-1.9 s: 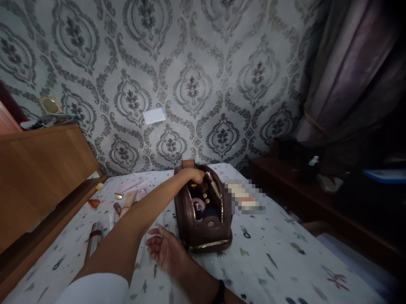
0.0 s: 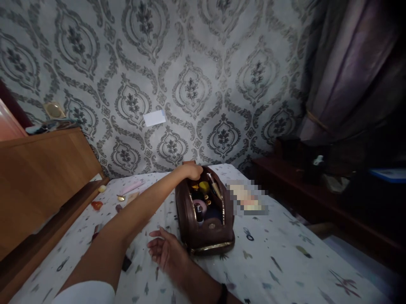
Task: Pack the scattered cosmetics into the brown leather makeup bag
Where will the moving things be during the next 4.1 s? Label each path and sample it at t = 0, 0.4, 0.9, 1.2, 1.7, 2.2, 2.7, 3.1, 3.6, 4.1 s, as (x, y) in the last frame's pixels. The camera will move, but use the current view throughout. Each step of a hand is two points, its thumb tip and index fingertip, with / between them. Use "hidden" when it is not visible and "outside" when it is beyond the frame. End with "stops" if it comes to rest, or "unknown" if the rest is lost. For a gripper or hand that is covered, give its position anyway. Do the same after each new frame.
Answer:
left hand: (196, 178)/(198, 179) (149, 183)/(156, 178) (118, 216)/(120, 213) (127, 216)/(127, 213) (114, 206)/(117, 206) (117, 195)/(122, 189) (123, 188)/(124, 184) (118, 188)/(115, 187) unknown
right hand: (160, 224)/(152, 235) (159, 225)/(153, 233) (148, 228)/(147, 234) (143, 218)/(142, 221) (145, 217)/(143, 213) (144, 216)/(143, 213) stops

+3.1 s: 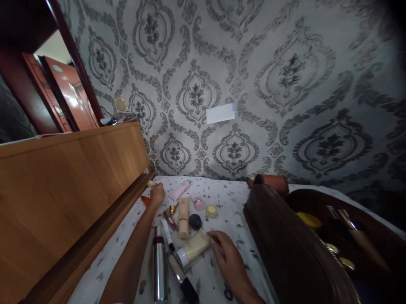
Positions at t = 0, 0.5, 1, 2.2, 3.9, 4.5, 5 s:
small pale yellow cream jar: (150, 183) hidden hidden (212, 242) (207, 229) (201, 236) (197, 235)
right hand: (208, 239)/(207, 235) (209, 239)/(206, 235) (211, 238)/(207, 235) (219, 251)/(215, 246) (228, 257)/(225, 246) (220, 272)/(215, 244) (222, 267)/(216, 248)

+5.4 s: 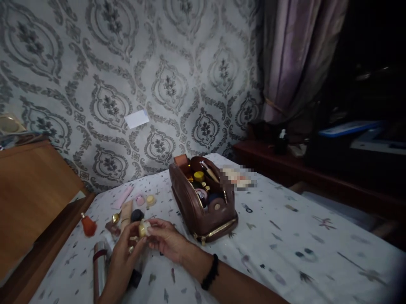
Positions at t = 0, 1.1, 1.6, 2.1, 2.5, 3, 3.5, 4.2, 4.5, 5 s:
small pale yellow cream jar: (144, 228) (154, 225) (159, 206) (181, 168) (190, 165) (190, 167) hidden hidden hidden hidden
left hand: (145, 236)/(141, 224) (153, 225)/(152, 219) (157, 207)/(157, 200) (181, 167)/(181, 162) (192, 164)/(192, 160) (190, 167)/(192, 164) (189, 167)/(191, 167) stops
right hand: (148, 230)/(147, 223) (161, 221)/(158, 227) (165, 221)/(158, 227) stops

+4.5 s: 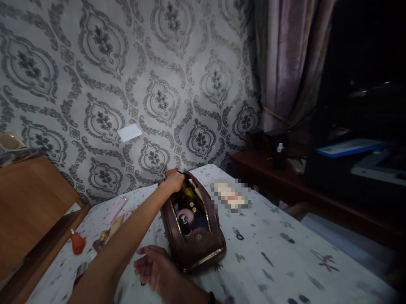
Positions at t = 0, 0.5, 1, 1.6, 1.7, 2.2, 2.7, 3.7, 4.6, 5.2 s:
small pale yellow cream jar: (140, 217) (140, 217) (140, 217) (140, 217) (140, 217) (140, 230) (140, 247) (142, 259) (144, 257) (146, 253)
left hand: (179, 183)/(182, 183) (177, 183)/(180, 183) (148, 187)/(154, 185) (101, 240)/(108, 234) (108, 236)/(113, 230) (137, 220)/(140, 216) (130, 258)/(133, 242) (129, 270)/(131, 255) (132, 271)/(133, 253) (115, 250)/(116, 241)
right hand: (144, 247)/(139, 252) (144, 248)/(140, 252) (142, 248)/(138, 252) (139, 249)/(135, 252) (139, 249)/(135, 252) (138, 250)/(134, 253) (136, 248)/(135, 253) (133, 252)/(131, 262) (133, 252)/(132, 258) (138, 245)/(136, 256)

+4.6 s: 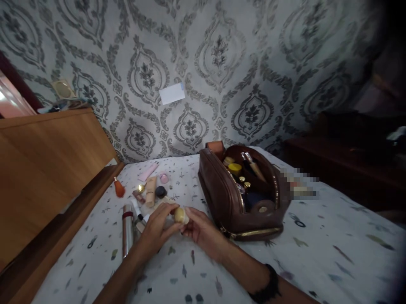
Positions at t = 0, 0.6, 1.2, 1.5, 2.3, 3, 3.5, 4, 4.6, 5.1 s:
small pale yellow cream jar: (181, 215) (183, 212) (184, 211) (183, 211) (186, 209) (246, 149) (247, 156) (251, 159) (257, 164) (257, 164)
left hand: (180, 222)/(180, 209) (159, 202)/(158, 195) (146, 203)/(147, 194) (175, 216)/(176, 205) (184, 213)/(187, 202) (227, 156)/(226, 147) (232, 161)/(233, 155) (230, 167)/(228, 163) (230, 166)/(227, 162) unknown
right hand: (185, 208)/(179, 212) (187, 203)/(182, 211) (186, 203)/(181, 211) (186, 204)/(180, 210) (191, 201)/(182, 213) stops

